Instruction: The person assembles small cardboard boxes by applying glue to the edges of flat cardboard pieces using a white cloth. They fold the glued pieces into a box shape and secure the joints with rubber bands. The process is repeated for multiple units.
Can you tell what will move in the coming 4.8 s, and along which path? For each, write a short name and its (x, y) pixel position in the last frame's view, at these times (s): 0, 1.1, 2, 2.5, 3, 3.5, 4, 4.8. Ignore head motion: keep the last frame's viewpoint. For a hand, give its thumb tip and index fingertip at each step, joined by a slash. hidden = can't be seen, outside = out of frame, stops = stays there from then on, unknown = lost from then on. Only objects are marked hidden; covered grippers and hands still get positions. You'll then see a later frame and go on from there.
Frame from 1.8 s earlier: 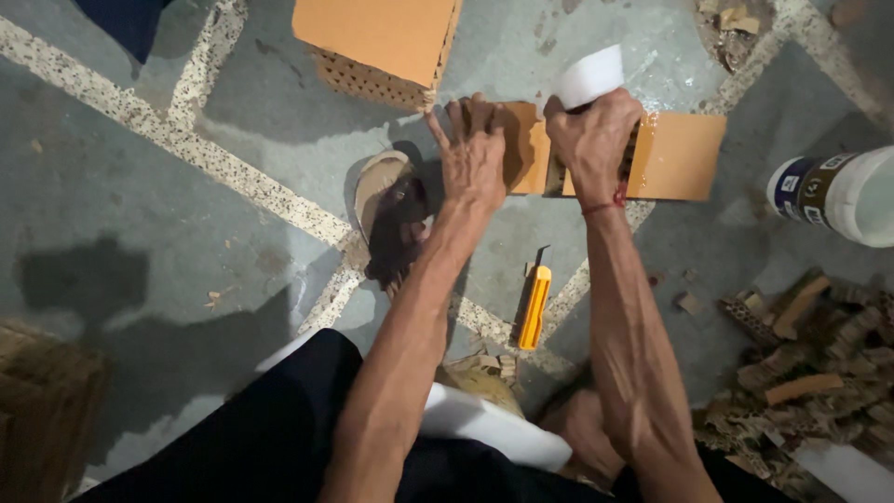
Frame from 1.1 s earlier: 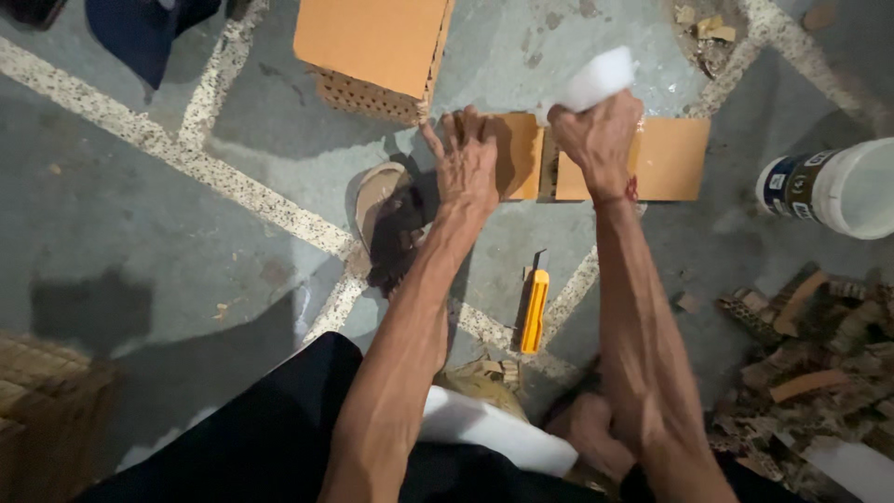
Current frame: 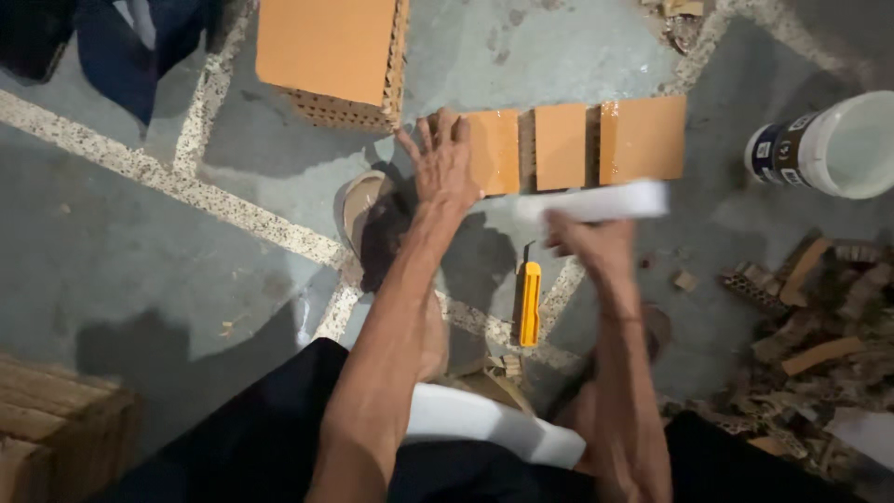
three-panel honeycomb cardboard piece: (560, 145) (542, 142) (568, 143) stops
white foam glue applicator strip: (580, 205) (789, 247) stops
left hand: (475, 190)/(460, 117) (474, 186)/(429, 147) (555, 153)/(530, 127) stops
right hand: (564, 211)/(569, 208) (658, 162)/(682, 151) (599, 160)/(625, 161) (585, 176)/(624, 161) (588, 171)/(620, 163) (594, 170)/(619, 165) stops

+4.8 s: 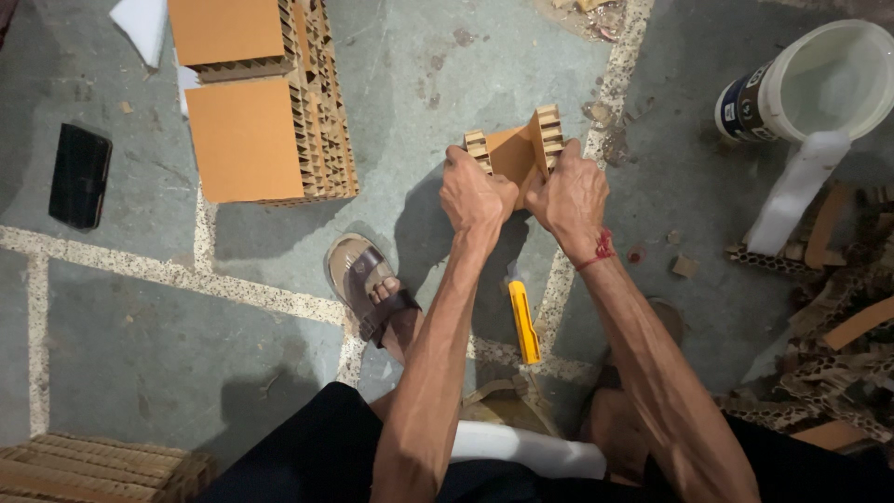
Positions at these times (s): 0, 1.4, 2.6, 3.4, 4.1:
thin rubber band: hidden hidden (599, 263) (506, 178) (520, 216)
left hand: (495, 175)/(462, 159) (528, 265)/(495, 240) (587, 267)/(587, 261) (443, 171)/(441, 131) (491, 239)/(471, 237)
right hand: (541, 172)/(564, 163) (661, 249)/(666, 239) (627, 254)/(624, 245) (564, 176)/(569, 109) (556, 172)/(572, 159)

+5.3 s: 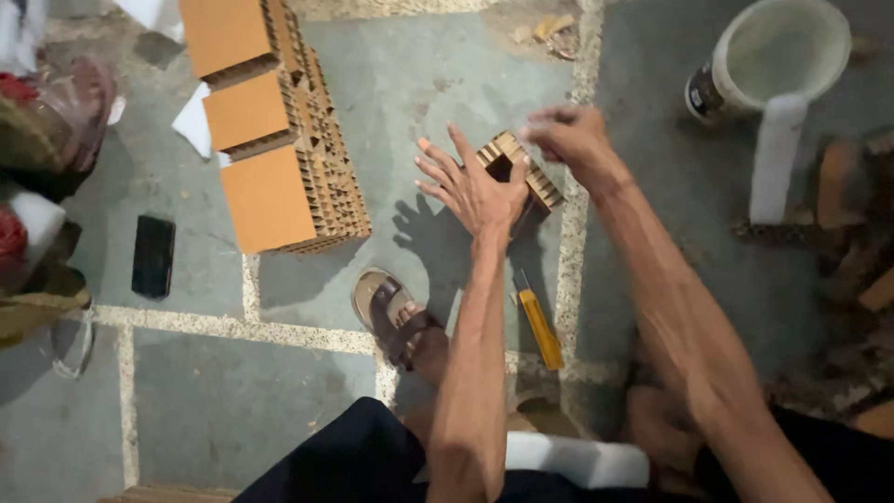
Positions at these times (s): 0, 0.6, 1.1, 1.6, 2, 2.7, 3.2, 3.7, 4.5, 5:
three-panel honeycomb cardboard piece: (508, 165) (513, 165) (510, 160) (505, 160) (510, 183) (517, 174) stops
thin rubber band: (531, 175) (548, 231) (529, 175) (519, 184) (510, 193) (514, 169) (515, 165) (511, 171) (510, 180) (512, 181)
left hand: (524, 162)/(447, 125) (531, 160)/(449, 123) (523, 158)/(448, 122) (528, 198)/(427, 167) (502, 217)/(484, 214) (490, 189)/(484, 187) (492, 186)/(486, 189) (486, 189)/(460, 164) (489, 197)/(465, 195) (492, 196)/(470, 198)
right hand: (526, 133)/(532, 119) (575, 192)/(582, 189) (520, 135)/(530, 135) (548, 223)/(553, 167) (532, 205)/(558, 155) (534, 182)/(574, 123) (533, 184)/(569, 120) (530, 186)/(565, 121) (536, 186)/(568, 122) (537, 183)/(573, 120)

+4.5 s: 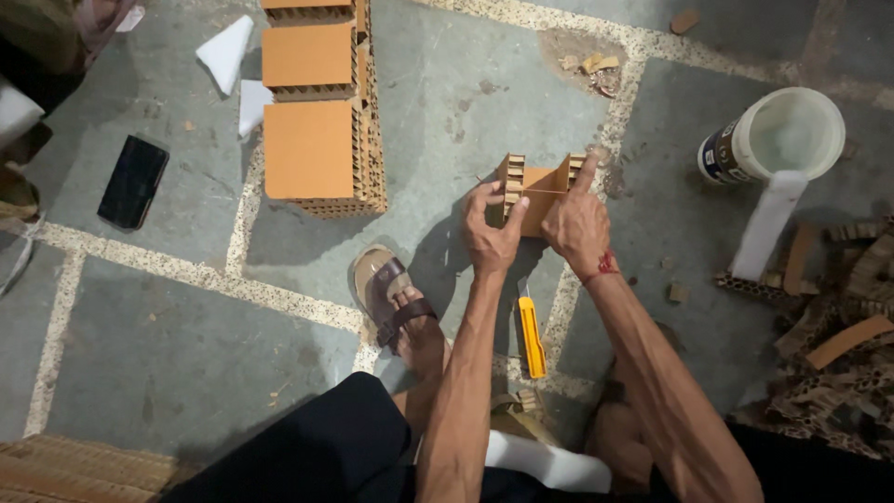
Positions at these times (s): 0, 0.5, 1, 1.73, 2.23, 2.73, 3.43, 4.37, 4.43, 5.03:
three-panel honeycomb cardboard piece: (541, 193) (543, 189) (544, 192) (649, 57) hidden hidden hidden hidden hidden hidden
white foam glue applicator strip: (768, 225) (768, 225) (768, 225) (768, 225) (768, 225) (768, 225) (768, 225) (823, 93) (822, 88) outside
three-panel honeycomb cardboard piece: (307, 56) (307, 56) (307, 56) (292, 86) (608, 166) (589, 172) (532, 202) (528, 214) (527, 213) (530, 205)
left hand: (523, 200)/(500, 194) (526, 199)/(503, 198) (528, 202)/(504, 195) (349, 196)/(246, 179) (566, 273)/(542, 112) (530, 298)/(505, 94) (505, 219)/(513, 200) (509, 234)/(522, 217) (506, 235)/(523, 216) (521, 222)/(540, 213)
right hand: (561, 202)/(604, 151) (562, 200)/(610, 150) (553, 208)/(601, 162) (759, 41)/(742, 52) (658, 126)/(618, 114) (653, 223)/(606, 198) (656, 203)/(658, 189) (810, 105)/(824, 102) (807, 103)/(825, 100) outside

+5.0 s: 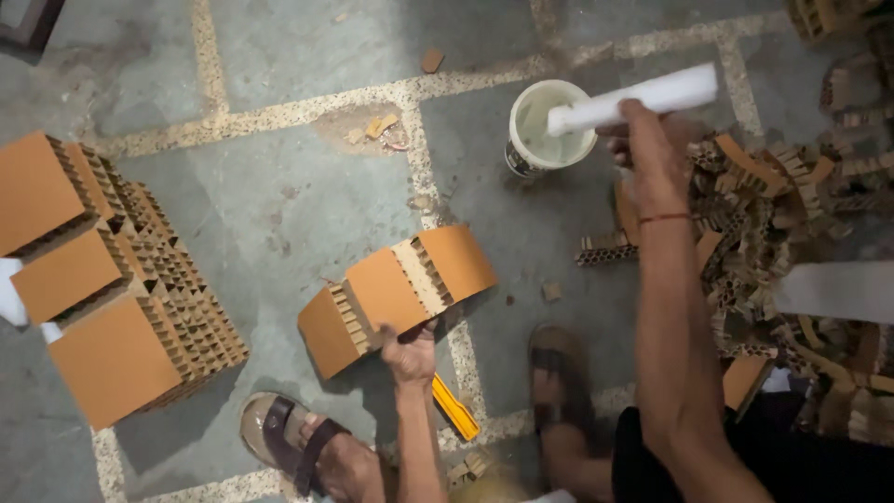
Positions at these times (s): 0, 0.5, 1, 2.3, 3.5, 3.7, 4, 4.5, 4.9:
white foam glue applicator strip: (633, 101) (572, 203) (493, 266) (496, 248) (506, 248) (476, 303) (489, 255) (439, 267) (480, 211)
three-panel honeycomb cardboard piece: (387, 291) (385, 275) (376, 277) (368, 280) (339, 291) (327, 291) (323, 295) (325, 265) (468, 243)
left hand: (380, 318)/(396, 297) (380, 296)/(396, 278) (382, 300)/(399, 281) (375, 311)/(391, 285) (344, 317)/(359, 285) (326, 317)/(349, 295) (331, 319)/(346, 294) (361, 295)/(343, 264) (504, 302)/(475, 264)
right hand: (624, 105)/(619, 107) (571, 211)/(569, 212) (456, 279)/(475, 247) (457, 272)/(471, 241) (457, 286)/(472, 253) (451, 318)/(461, 286) (449, 282)/(459, 259) (412, 303)/(412, 271) (422, 249)/(445, 203)

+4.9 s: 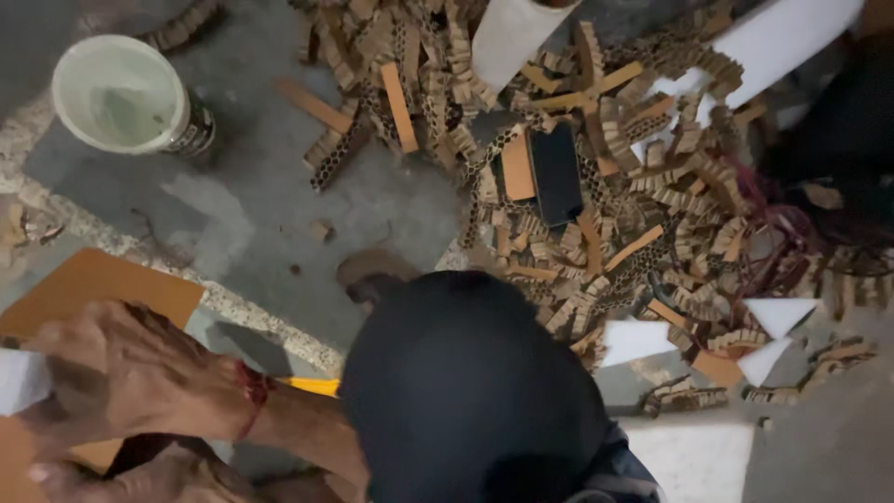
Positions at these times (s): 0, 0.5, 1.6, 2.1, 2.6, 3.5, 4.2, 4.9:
white foam glue applicator strip: (20, 381) (166, 302) (103, 120) (92, 134) (112, 137) (74, 345) (72, 328) (109, 320)
three-panel honeycomb cardboard piece: (63, 405) outside (167, 443) (191, 433) (191, 347) (181, 346) (189, 339) (193, 337)
left hand: (169, 400)/(129, 391) outside (170, 497)/(171, 475) outside (184, 438)/(181, 418) (174, 432)/(164, 413) (180, 427)/(171, 407) (174, 431)/(171, 409)
right hand: (63, 437)/(36, 379) (184, 368)/(167, 351) (104, 169)/(110, 118) (121, 164)/(122, 133) (106, 147)/(121, 144) (70, 382)/(84, 357) (81, 364)/(94, 338) (121, 352)/(127, 324)

